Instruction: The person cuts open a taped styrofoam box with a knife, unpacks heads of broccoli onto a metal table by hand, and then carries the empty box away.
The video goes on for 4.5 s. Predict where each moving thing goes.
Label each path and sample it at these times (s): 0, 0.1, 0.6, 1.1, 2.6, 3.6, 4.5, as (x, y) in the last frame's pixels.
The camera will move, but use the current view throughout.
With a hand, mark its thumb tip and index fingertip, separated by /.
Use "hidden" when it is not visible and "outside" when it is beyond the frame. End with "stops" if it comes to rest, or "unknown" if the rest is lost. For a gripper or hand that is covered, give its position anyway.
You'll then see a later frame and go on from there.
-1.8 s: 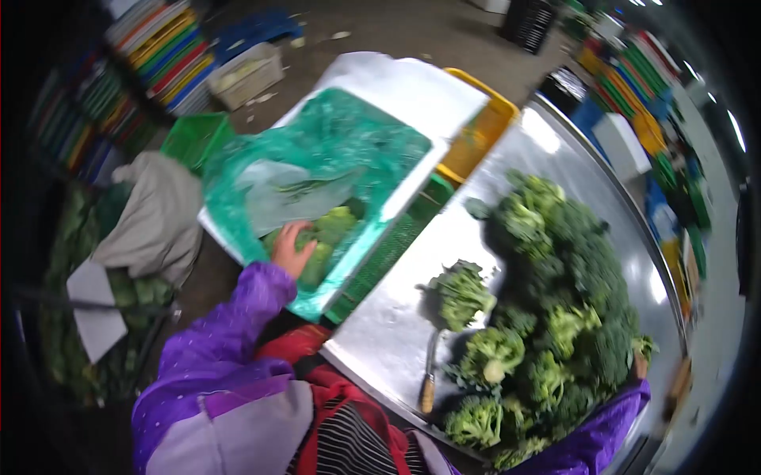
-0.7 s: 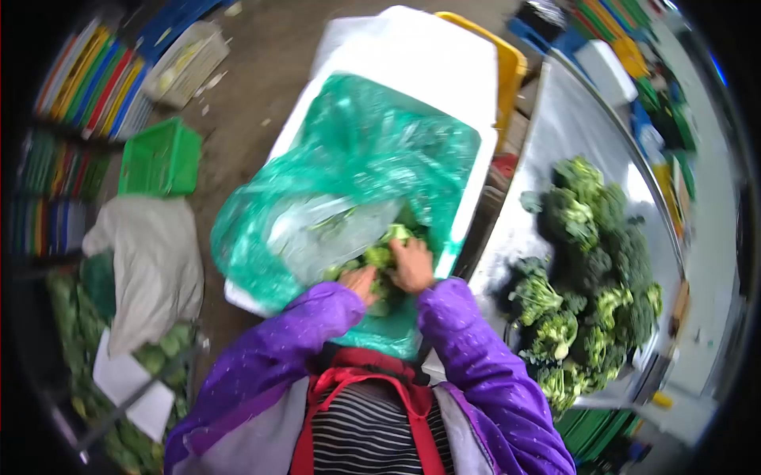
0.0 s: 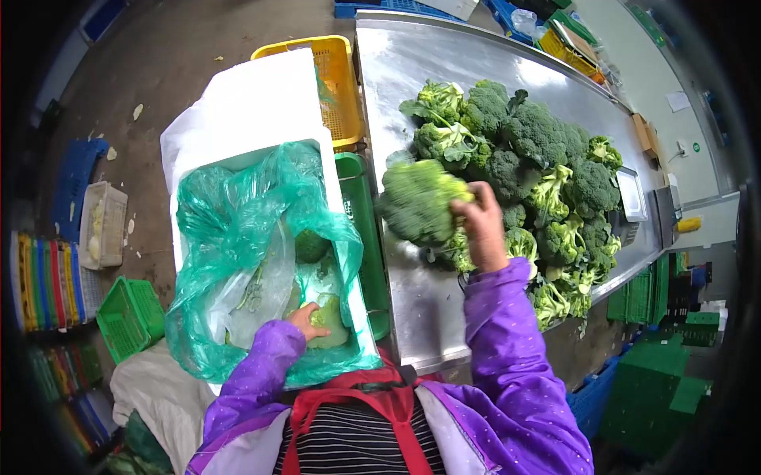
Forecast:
translucent white packing sheet: (256, 297) (256, 297) (256, 297) (256, 297) (184, 269) (262, 288) (262, 288)
broccoli head: (422, 202) (454, 197) (480, 171) stops
broccoli head: (327, 323) (323, 327) (419, 182) (448, 169) (433, 154) stops
broccoli head: hidden hidden hidden hidden (289, 337) (424, 273) (447, 240)
broccoli head: hidden hidden hidden hidden (245, 296) (279, 282) (274, 322)
left hand: (327, 335)/(317, 311) (321, 340)/(311, 314) (389, 173)/(379, 164) (445, 179)/(422, 146) (218, 301)/(190, 289) (261, 276)/(267, 275) (242, 335)/(242, 312)
right hand: (451, 204)/(458, 191) (480, 195)/(485, 191) (496, 239)/(512, 222) (490, 198)/(510, 174) (283, 336)/(291, 311) (457, 292)/(463, 275) (311, 334)/(299, 290)

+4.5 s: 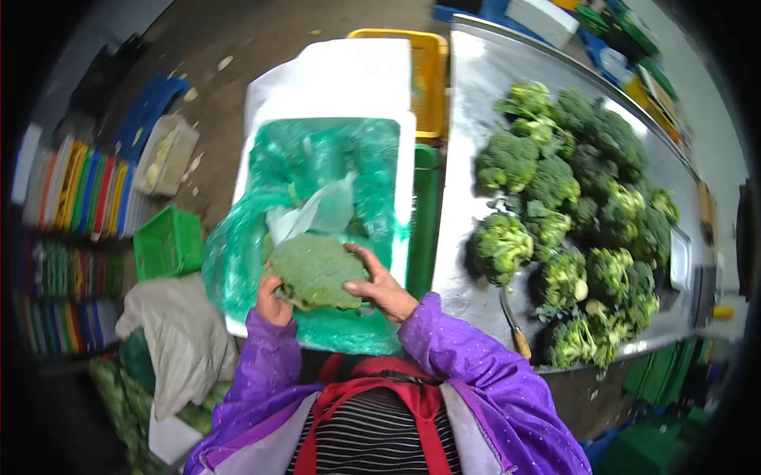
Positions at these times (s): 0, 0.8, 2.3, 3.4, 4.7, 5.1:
translucent white packing sheet: (315, 211) (292, 253) (254, 201) (272, 228) stops
broccoli head: (315, 272) (585, 229) (587, 238) stops
broccoli head: hidden hidden (289, 229) (559, 161) stops
broccoli head: hidden hidden (312, 283) (642, 258) (634, 276) (634, 276)
left hand: (279, 276)/(286, 256) (302, 274)/(300, 247) (280, 253)/(283, 209) (483, 175)/(486, 143) (328, 233)/(321, 206) (334, 215)/(320, 199)
right hand: (349, 289)/(350, 248) (575, 246)/(595, 221) (322, 307)/(325, 290) (649, 281)/(671, 279) (345, 227)/(340, 212) (348, 228)/(343, 220)

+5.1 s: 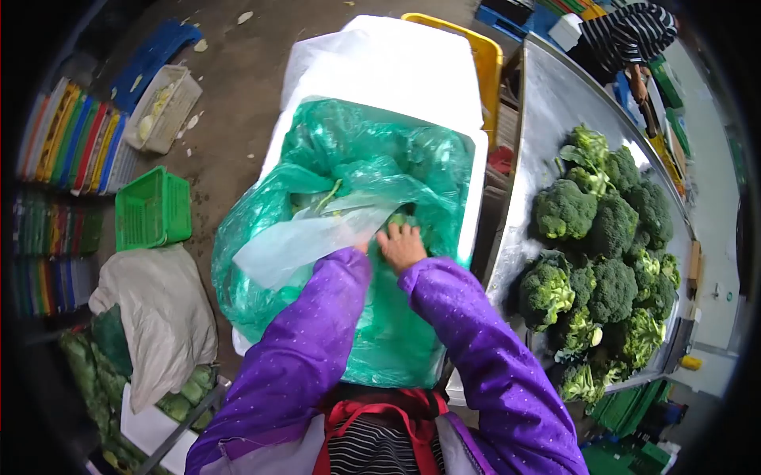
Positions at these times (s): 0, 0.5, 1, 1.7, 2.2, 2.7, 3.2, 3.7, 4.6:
green plastic liner bag: (351, 237) (351, 237) (351, 237) (351, 237) (351, 237) (351, 237) (361, 226) (361, 201) (344, 230)
broccoli head: (402, 223) (406, 263) (658, 264) stops
broccoli head: hidden hidden (381, 233) (394, 286) (637, 270) stops
broccoli head: hidden hidden hidden hidden hidden hidden hidden (436, 182) (377, 215)
left hand: (371, 225)/(357, 202) (379, 222)/(379, 225) (394, 251)/(374, 229) (396, 303)/(382, 264) (632, 288)/(654, 257) (473, 307)/(470, 291) (370, 191)/(335, 136) (432, 168)/(411, 151) (342, 248)/(317, 219)
right hand: (390, 246)/(385, 235) (419, 299)/(438, 255) (670, 271)/(675, 279) (651, 363)/(660, 358) (633, 403)/(640, 401) (548, 372)/(546, 354) (439, 166)/(442, 149) (430, 191)/(449, 147) (366, 239)/(363, 214)

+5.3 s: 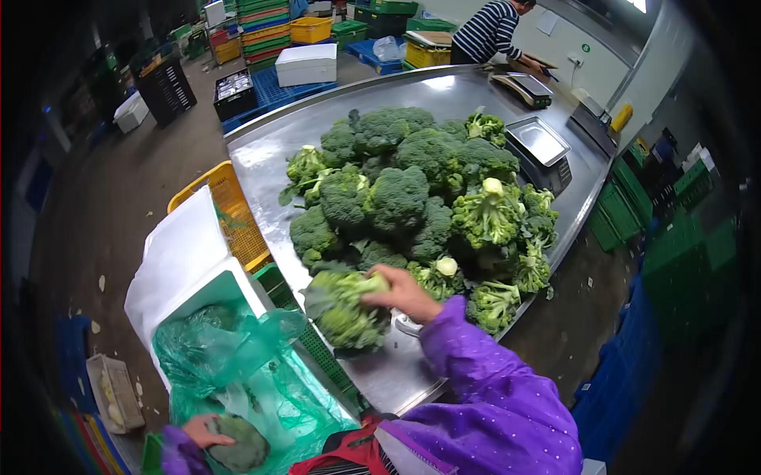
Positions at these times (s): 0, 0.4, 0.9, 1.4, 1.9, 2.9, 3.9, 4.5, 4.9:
green plastic liner bag: (244, 374) (244, 374) (244, 374) (244, 374) (238, 392) (216, 385) (255, 381) stops
broccoli head: (346, 310) (534, 164) (538, 202) stops
broccoli head: (238, 442) (329, 220) (480, 116) (456, 118) stops
broccoli head: hidden hidden hidden hidden hidden (188, 353) (175, 377) (202, 415) (222, 432)
broccoli head: hidden hidden hidden hidden hidden (208, 347) (240, 356) (214, 361) (247, 364)
left hand: (232, 443)/(221, 420) (267, 214)/(292, 179) (486, 116)/(463, 100) (422, 137)/(410, 119) (249, 400)/(235, 394) (183, 361)/(162, 353) (152, 396)/(148, 392) (178, 432)/(168, 426) (198, 450)/(188, 439)
right hand: (363, 296)/(365, 282) (570, 172)/(558, 162) (549, 208)/(537, 221) (565, 191)/(567, 193) (286, 406)/(279, 403) (183, 338)/(180, 336) (210, 344)/(212, 337) (215, 357)/(207, 341) (248, 362)/(237, 347)

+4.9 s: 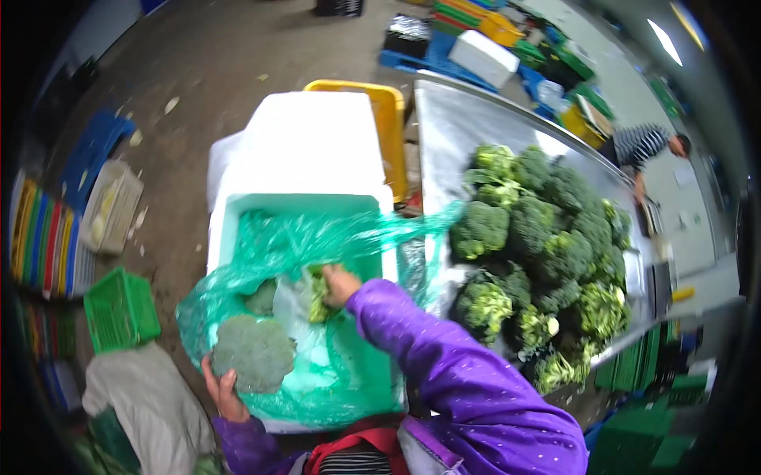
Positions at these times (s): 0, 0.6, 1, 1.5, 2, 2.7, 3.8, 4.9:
broccoli head: (253, 353) (221, 304) (504, 282) (512, 348) stops
broccoli head: (316, 292) (443, 294) (632, 267) (613, 270) (616, 278) stops
broccoli head: (262, 297) (262, 297) (262, 297) (262, 297) (262, 297) (262, 297) (288, 339) (281, 404)
broccoli head: hidden hidden hidden hidden hidden (249, 249) hidden (587, 389)
left hand: (229, 375)/(212, 347) (191, 337)/(206, 311) (523, 312)/(514, 264) (510, 364)/(541, 337) (428, 327)/(426, 307) (233, 252)/(226, 244) (298, 364)/(276, 344) (257, 421)/(243, 379)
right hand: (326, 294)/(323, 272) (505, 305)/(491, 305) (652, 291)/(645, 291) (640, 290)/(634, 284) (632, 313)/(633, 301) (297, 212)/(305, 221) (273, 254)/(267, 245) (575, 376)/(574, 341)

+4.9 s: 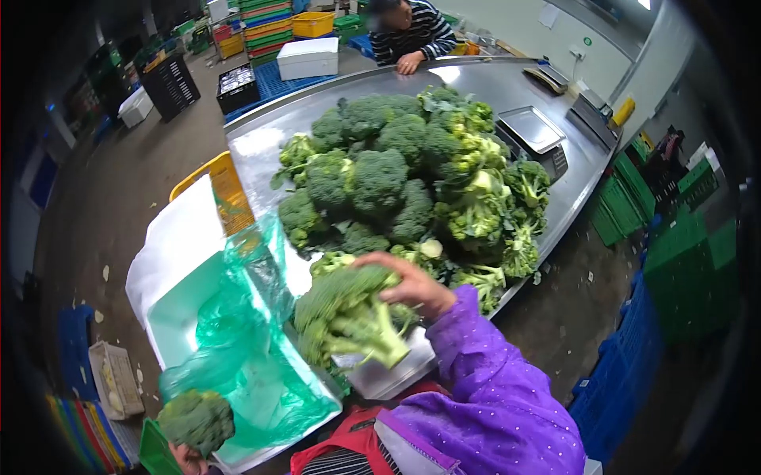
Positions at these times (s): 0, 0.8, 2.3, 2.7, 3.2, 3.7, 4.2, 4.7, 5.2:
green plastic liner bag: (244, 356) (244, 356) (241, 378) (228, 384) stops
thin white cover sheet: (176, 243) (176, 243) (176, 243) (176, 243) (176, 243) (176, 243) (166, 269) (235, 358) (238, 401)
broccoli head: (196, 422) (442, 248) (343, 306) hidden hidden hidden hidden hidden hidden
broccoli head: (348, 315) (517, 156) hidden hidden hidden hidden hidden hidden hidden
left hand: (185, 437)/(175, 414) (412, 253)/(374, 240) (225, 451)/(212, 449) (246, 465)/(221, 474) (244, 448)/(230, 469) (255, 441)/(253, 446) (248, 452)/(243, 452) (256, 444)/(250, 451) (276, 439)/(266, 441)
right hand: (382, 299)/(353, 264) (522, 181)/(536, 154) (268, 419)/(265, 418) (237, 312)/(236, 294) (226, 411)/(221, 395) (160, 334)/(157, 324) (169, 271)/(166, 240) (282, 366)/(277, 370) (233, 265)/(223, 238)

